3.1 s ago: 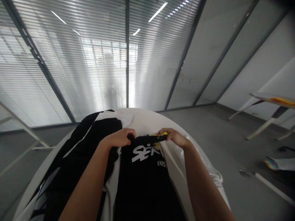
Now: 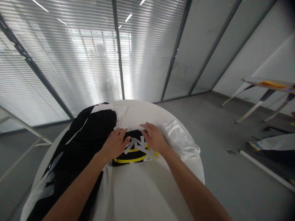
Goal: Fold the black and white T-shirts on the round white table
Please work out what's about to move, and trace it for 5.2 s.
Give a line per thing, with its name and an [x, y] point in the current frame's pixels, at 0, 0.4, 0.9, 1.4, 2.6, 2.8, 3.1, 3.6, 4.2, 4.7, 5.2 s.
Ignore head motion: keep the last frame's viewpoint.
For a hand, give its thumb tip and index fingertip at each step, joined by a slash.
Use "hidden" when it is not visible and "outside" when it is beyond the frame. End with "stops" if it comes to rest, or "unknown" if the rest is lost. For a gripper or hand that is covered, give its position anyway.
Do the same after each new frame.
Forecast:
black T-shirt with white and yellow print: [135, 148] [133, 150] [136, 161] [150, 161] [176, 138] stops
black Nike T-shirt: [78, 157] [78, 157] [78, 157] [78, 157] [78, 157] [77, 159] [76, 159] [85, 154] [93, 164] [111, 165] [116, 169]
left hand: [128, 139]/[127, 132] [129, 147]/[127, 136] [123, 149]/[127, 143] [113, 146]/[117, 141] [93, 140]/[90, 133] [90, 141]/[86, 137] [105, 134]/[105, 129] [103, 160]/[99, 157] [151, 169]/[154, 159] outside/[146, 201] outside/[168, 218]
right hand: [144, 132]/[139, 127] [135, 142]/[135, 133] [139, 148]/[145, 140] [155, 153]/[151, 145] [137, 147]/[136, 140] [138, 147]/[137, 140] [139, 146]/[137, 140] [136, 148]/[132, 142] [148, 149]/[147, 147] [169, 150]/[166, 146] [135, 149]/[134, 137]

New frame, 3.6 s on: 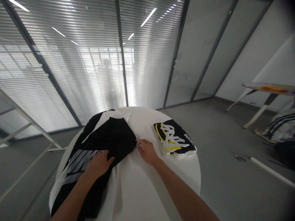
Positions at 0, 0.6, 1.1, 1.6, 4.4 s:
black Nike T-shirt: [94, 155] [102, 163] [117, 166] [121, 169] [125, 162]
left hand: [112, 155]/[109, 153] [151, 156]/[153, 150] [144, 208]/[149, 189] [158, 203]/[166, 197] [92, 124]/[98, 122]
right hand: [139, 146]/[136, 141] [148, 142]/[148, 142] [167, 146]/[164, 144] [139, 146]/[137, 137] [132, 136]/[132, 131]

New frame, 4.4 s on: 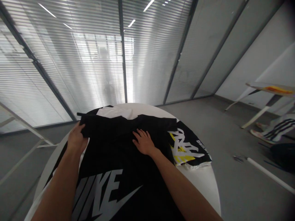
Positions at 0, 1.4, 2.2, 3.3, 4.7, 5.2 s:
black Nike T-shirt: [124, 169] [135, 169] [136, 169] [127, 166] [135, 170] [113, 176]
left hand: [84, 126]/[91, 123] [110, 136]/[111, 129] [111, 136]/[111, 129] unknown
right hand: [134, 141]/[133, 133] [173, 124]/[176, 119] [155, 128]/[152, 127] [153, 127]/[150, 121] [148, 138]/[149, 133] [109, 151]/[106, 139]

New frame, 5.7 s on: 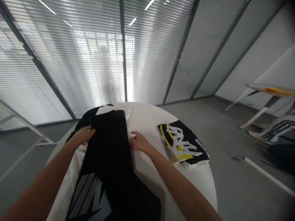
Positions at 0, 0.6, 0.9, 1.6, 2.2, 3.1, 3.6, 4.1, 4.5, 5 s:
black Nike T-shirt: [111, 175] [112, 168] [112, 169] [138, 161] [139, 164] [143, 175] [145, 177] [145, 175] [146, 184] [145, 189]
right hand: [130, 140]/[130, 133] [129, 136]/[126, 130] [128, 137]/[126, 128] unknown

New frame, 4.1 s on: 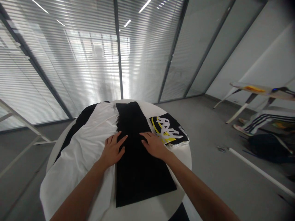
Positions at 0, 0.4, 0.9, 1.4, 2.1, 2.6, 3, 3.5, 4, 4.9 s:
black Nike T-shirt: [137, 152] [138, 158] [137, 163] [137, 160] [137, 154] [138, 151] [137, 150] [137, 154] [137, 156] [136, 153]
left hand: [123, 147]/[127, 136] [126, 147]/[129, 144] [127, 145]/[129, 141] [122, 123]/[114, 123] [125, 122]/[122, 123] [123, 123]/[122, 121] [118, 119]/[117, 116] [119, 117]/[121, 117] [128, 126]/[126, 122] [119, 123]/[119, 123]
right hand: [142, 144]/[138, 137] [141, 141]/[140, 140] [139, 139]/[138, 136] [143, 123]/[144, 119] [143, 119]/[143, 118] [145, 114]/[145, 110] [148, 116]/[148, 113] [146, 117]/[142, 115] [136, 124]/[137, 120] [140, 120]/[140, 118]

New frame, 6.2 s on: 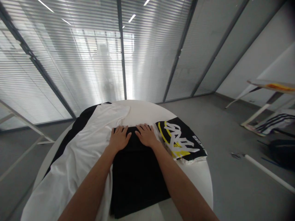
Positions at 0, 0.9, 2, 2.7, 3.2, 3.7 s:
black Nike T-shirt: [140, 167] [140, 167] [138, 150] [143, 180] [171, 163] hidden
left hand: [130, 133]/[128, 127] [118, 133]/[120, 133] [132, 138]/[127, 134] [131, 156]/[135, 153] [109, 156]/[110, 148] [108, 157]/[109, 150]
right hand: [137, 131]/[137, 125] [146, 133]/[146, 130] [135, 135]/[134, 130] [148, 165]/[150, 158] [181, 147]/[178, 143] unknown

